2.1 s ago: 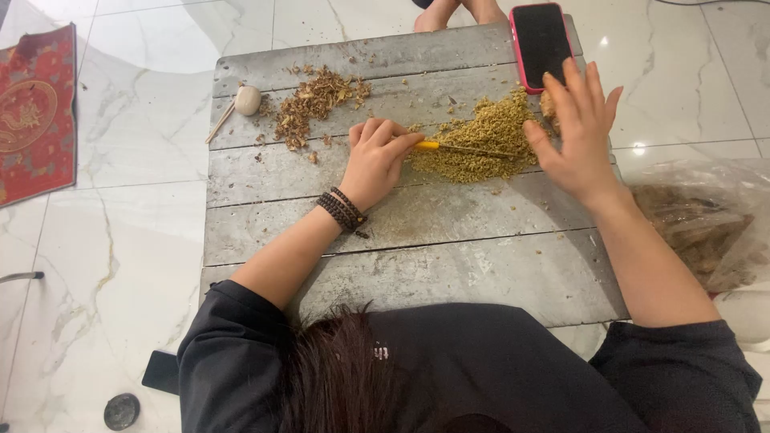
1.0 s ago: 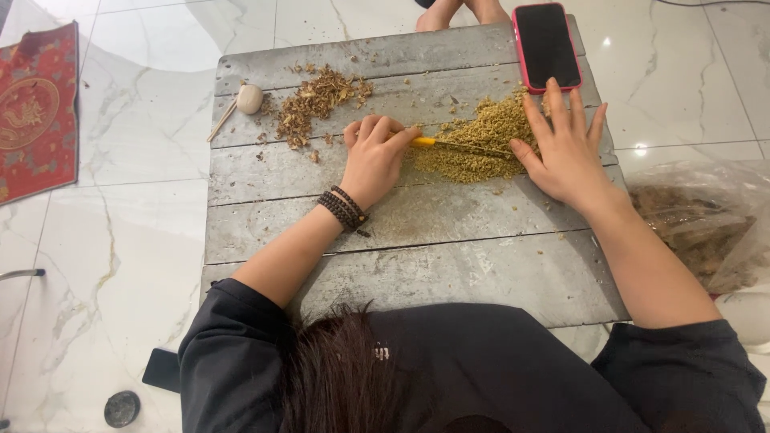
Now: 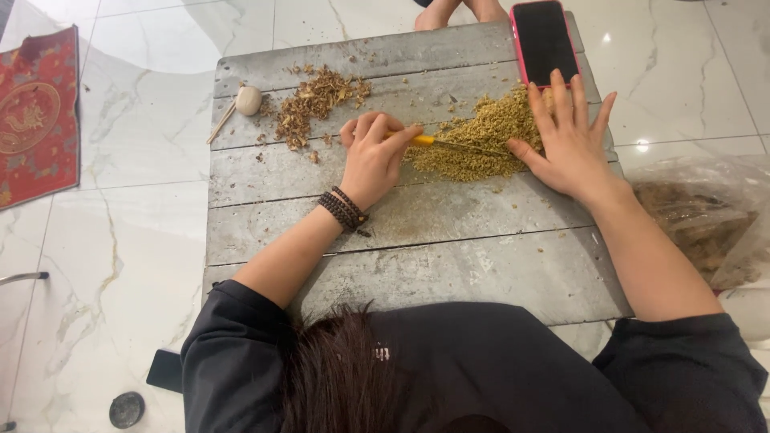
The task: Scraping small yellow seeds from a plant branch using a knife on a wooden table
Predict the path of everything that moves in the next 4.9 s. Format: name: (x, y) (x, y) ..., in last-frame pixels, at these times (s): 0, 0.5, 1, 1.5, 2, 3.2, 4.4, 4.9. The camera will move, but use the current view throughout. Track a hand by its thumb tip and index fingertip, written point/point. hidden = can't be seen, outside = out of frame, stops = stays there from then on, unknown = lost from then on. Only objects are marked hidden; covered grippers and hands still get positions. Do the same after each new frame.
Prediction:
yellow-handled knife: (455, 146) (457, 146) (454, 144) (455, 143) (475, 135) (484, 142) (484, 149) (477, 136)
left hand: (408, 141)/(420, 129) (409, 148)/(424, 134) (400, 141)/(419, 130) (408, 138)/(422, 126) (412, 135)/(423, 122) (433, 155)/(443, 138) (423, 148)/(435, 135) (412, 144)/(428, 128)
right hand: (513, 141)/(536, 86) (515, 142)/(538, 86) (509, 142)/(532, 86) (510, 141)/(528, 91) (589, 105)/(567, 54) (587, 113)/(589, 57) (564, 122)/(551, 63) (581, 118)/(532, 71)

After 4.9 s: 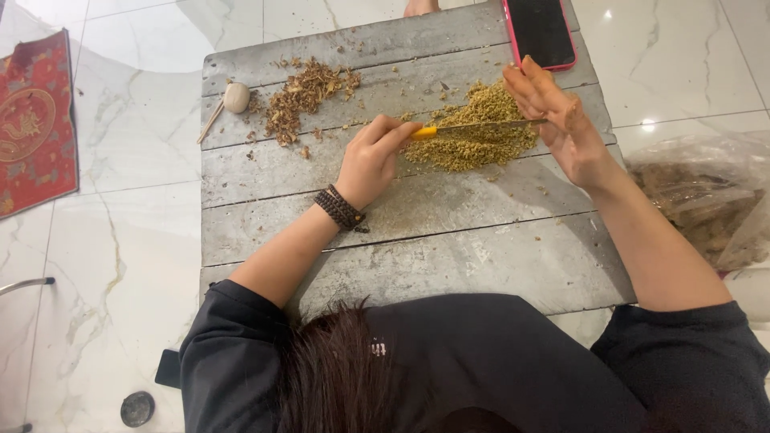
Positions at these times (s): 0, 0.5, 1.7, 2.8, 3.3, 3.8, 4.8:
left hand: (403, 139)/(418, 122) (400, 143)/(427, 132) (404, 137)/(415, 128) (393, 126)/(407, 117) (396, 130)/(412, 122) stops
right hand: (571, 104)/(521, 58) (543, 120)/(523, 60) (561, 108)/(519, 61) (564, 112)/(515, 67) (566, 116)/(509, 74) (540, 121)/(499, 78) (555, 113)/(520, 60)

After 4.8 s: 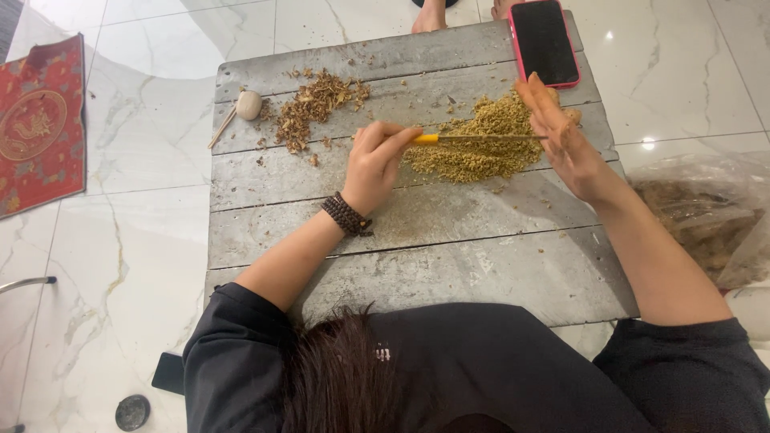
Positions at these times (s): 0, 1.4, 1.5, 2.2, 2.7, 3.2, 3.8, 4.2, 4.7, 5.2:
yellow-handled knife: (466, 137) (456, 143) (455, 144) (456, 144) (459, 145) (461, 145) (462, 147) (463, 147) (462, 155) (463, 165)
left hand: (407, 140)/(419, 128) (408, 140)/(416, 134) (409, 141)/(416, 136) (412, 132)/(415, 131) (414, 135)/(425, 132) (414, 134)/(427, 131) (412, 140)/(425, 139) (413, 149)/(426, 135) (415, 156)/(426, 142) (416, 163)/(428, 151)
right hand: (563, 124)/(528, 73) (519, 142)/(526, 144) (515, 152)/(522, 147) (512, 157)/(521, 155) (518, 155)/(524, 150) (521, 156)/(528, 153) (523, 153)/(531, 149) (527, 150)/(532, 149) (528, 161)/(533, 159) (528, 166)/(534, 162)

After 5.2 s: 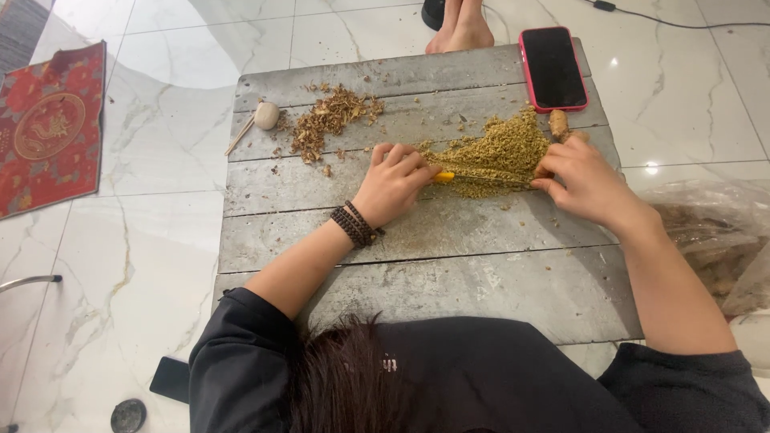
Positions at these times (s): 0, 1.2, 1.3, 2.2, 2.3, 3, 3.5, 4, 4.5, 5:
yellow-handled knife: (473, 180) (472, 170) (470, 173) (466, 162) (464, 166) (467, 162) (466, 164) (464, 160) (466, 163) (464, 154)
left hand: (428, 177)/(440, 166) (434, 158)/(439, 156) (429, 167)/(433, 164) (431, 148)/(436, 145) (421, 160)/(429, 156) (429, 149)/(437, 149) (426, 153)/(438, 151) (432, 148)/(432, 147) (432, 153)/(437, 146) (423, 146)/(441, 129)
right hand: (537, 184)/(542, 181) (525, 184)/(539, 181) (530, 179)/(540, 176) (519, 180)/(529, 177) (524, 173)/(533, 172) (522, 174)/(533, 171) (522, 175)/(535, 171) (518, 176)/(530, 173) (525, 175)/(527, 175) (525, 171)/(533, 169)

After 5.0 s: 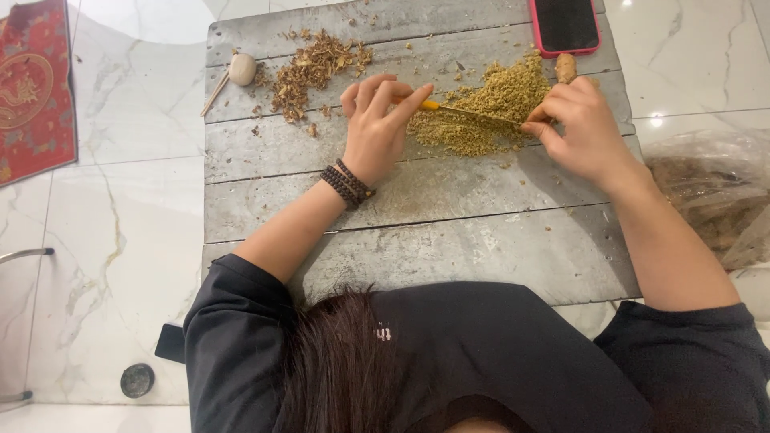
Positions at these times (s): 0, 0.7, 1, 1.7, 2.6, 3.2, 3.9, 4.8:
yellow-handled knife: (457, 112) (456, 114) (457, 119) (458, 123) stops
left hand: (413, 105)/(432, 84) (406, 107)/(430, 96) (409, 114)/(427, 107) (406, 124)/(426, 117) (410, 116)/(421, 115) (412, 120)/(423, 121) (418, 114)/(422, 113) (416, 121)/(414, 121)

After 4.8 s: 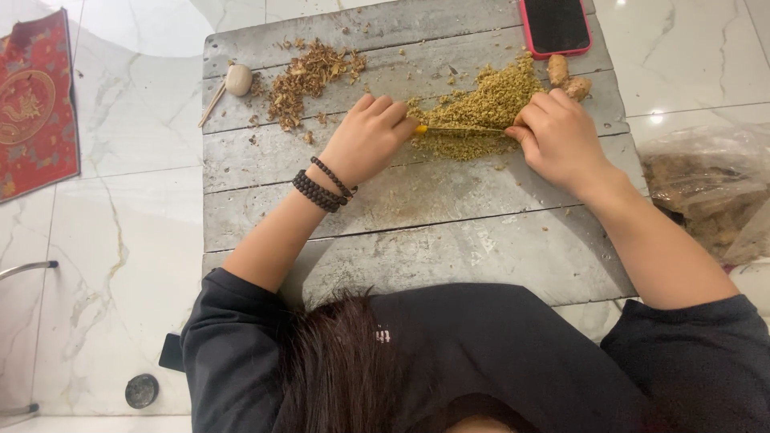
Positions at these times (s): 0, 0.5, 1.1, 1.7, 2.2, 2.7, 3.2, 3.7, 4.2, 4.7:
yellow-handled knife: (449, 129) (452, 131) (451, 146) (448, 138) (451, 132) (453, 136) (455, 141) (459, 125) (462, 117) (471, 108)
left hand: (411, 125)/(409, 125) (414, 124)/(420, 126) (413, 153)/(412, 145) (409, 127)/(407, 134) (411, 120)/(409, 126) (418, 132)/(415, 132) (416, 137)/(419, 135) (426, 118)/(423, 116) (424, 109)/(435, 96) (440, 79)/(450, 74)
right hand: (507, 130)/(522, 130) (511, 133)/(526, 132) (517, 139)/(528, 138) (505, 141)/(521, 138) (505, 141)/(520, 137) (510, 143)/(526, 139) (518, 146)/(530, 142) (522, 138)/(536, 136) (523, 135)/(531, 132) (529, 146)/(528, 146)

